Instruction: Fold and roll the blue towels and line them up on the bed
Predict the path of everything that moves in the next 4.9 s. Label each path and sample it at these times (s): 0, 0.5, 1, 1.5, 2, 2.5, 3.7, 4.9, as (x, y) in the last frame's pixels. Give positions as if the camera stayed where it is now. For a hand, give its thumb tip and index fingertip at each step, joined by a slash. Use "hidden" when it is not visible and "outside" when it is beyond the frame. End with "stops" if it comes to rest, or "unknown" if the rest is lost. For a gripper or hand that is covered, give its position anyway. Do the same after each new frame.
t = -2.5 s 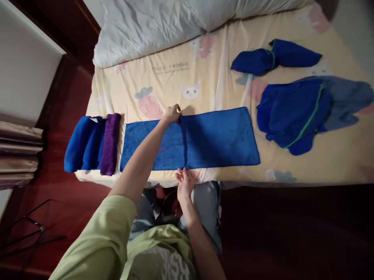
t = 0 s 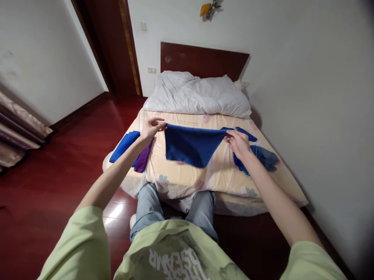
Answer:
plain blue towel: (192, 145) (182, 160) (183, 161) (182, 161) (183, 162) (182, 159) stops
left hand: (168, 123)/(164, 121) (168, 175)/(163, 172) (163, 173)/(160, 175) (161, 177)/(162, 171) (162, 180)/(168, 174) (163, 171)/(166, 168) (164, 166)/(165, 165) (168, 172)/(170, 164)
right hand: (225, 131)/(227, 133) (200, 173)/(202, 175) (200, 179)/(201, 181) (198, 182)/(195, 175) (199, 185)/(194, 178) (202, 175)/(200, 173) (201, 171)/(200, 171) (199, 177)/(197, 171)

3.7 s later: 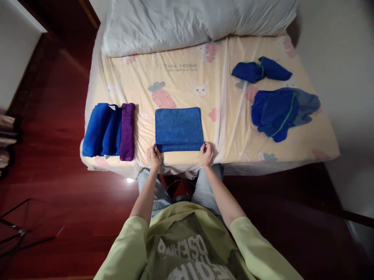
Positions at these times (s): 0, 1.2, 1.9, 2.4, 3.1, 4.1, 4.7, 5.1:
plain blue towel: (179, 130) (179, 130) (179, 129) (178, 134) (178, 141) stops
left hand: (156, 148)/(157, 145) (162, 154)/(163, 143) (157, 153)/(161, 144) (155, 154)/(157, 148) (154, 151)/(155, 151) (155, 153)/(155, 151) (155, 156)/(160, 151) (161, 159)/(159, 149)
right hand: (204, 144)/(203, 143) (202, 152)/(199, 145) (204, 150)/(200, 141) (206, 152)/(202, 146) (203, 148)/(201, 149) (203, 150)/(203, 150) (203, 155)/(199, 148) (204, 156)/(200, 147)

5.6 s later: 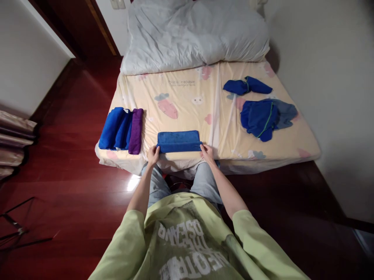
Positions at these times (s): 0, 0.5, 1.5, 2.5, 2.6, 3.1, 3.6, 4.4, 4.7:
plain blue towel: (179, 142) (179, 142) (178, 142) (179, 141) (179, 141) (178, 146) (181, 148) (142, 132) (130, 131)
left hand: (159, 146)/(159, 148) (159, 147)/(158, 147) (159, 148)/(161, 148) (160, 148)/(161, 146) (159, 147)/(159, 147) (157, 144)/(158, 147) (165, 153)/(166, 148) (134, 155)/(139, 149) (141, 151)/(144, 144)
right hand: (200, 145)/(201, 149) (199, 144)/(200, 149) (199, 145)/(199, 146) (199, 147)/(197, 143) (199, 145)/(198, 145) (198, 142)/(199, 147) (196, 149)/(194, 145) (148, 112)/(145, 111) (147, 128)/(140, 122)

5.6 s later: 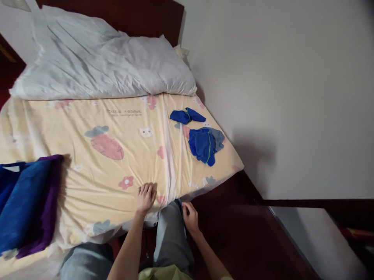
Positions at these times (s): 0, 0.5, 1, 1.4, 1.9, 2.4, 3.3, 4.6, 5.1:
blue towel with green trim: (204, 145) (204, 143) (184, 175) (175, 185) (154, 223) (147, 233) (145, 239) outside (86, 277)
left hand: (154, 190)/(153, 188) (153, 190)/(153, 188) (155, 194)/(155, 192) (144, 226)/(147, 223) outside outside/(100, 275) outside unknown
right hand: (185, 205)/(181, 204) (206, 153)/(207, 154) (148, 232)/(144, 229) (161, 227)/(162, 222) outside outside outside (180, 229)/(178, 227) (194, 201)/(194, 195)

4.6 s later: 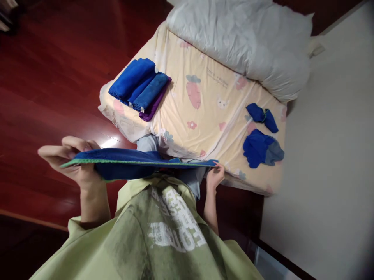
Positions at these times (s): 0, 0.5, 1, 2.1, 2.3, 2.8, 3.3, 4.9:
blue towel with green trim: (143, 164) (163, 142) (198, 130) (213, 136) (218, 127) (226, 104) (195, 124) (193, 126)
left hand: (94, 154)/(76, 145) (108, 98)/(104, 95) (143, 59)/(137, 65) (185, 62)/(180, 58) (197, 45)/(196, 44) (180, 54)/(180, 55) (157, 123)/(158, 124) (168, 157)/(177, 152)
right hand: (214, 169)/(214, 166) (246, 158)/(244, 157) (303, 162)/(299, 161) (331, 164)/(328, 162) (328, 141)/(325, 141) (310, 149)/(312, 151) (233, 159)/(234, 162) (202, 159)/(200, 159)

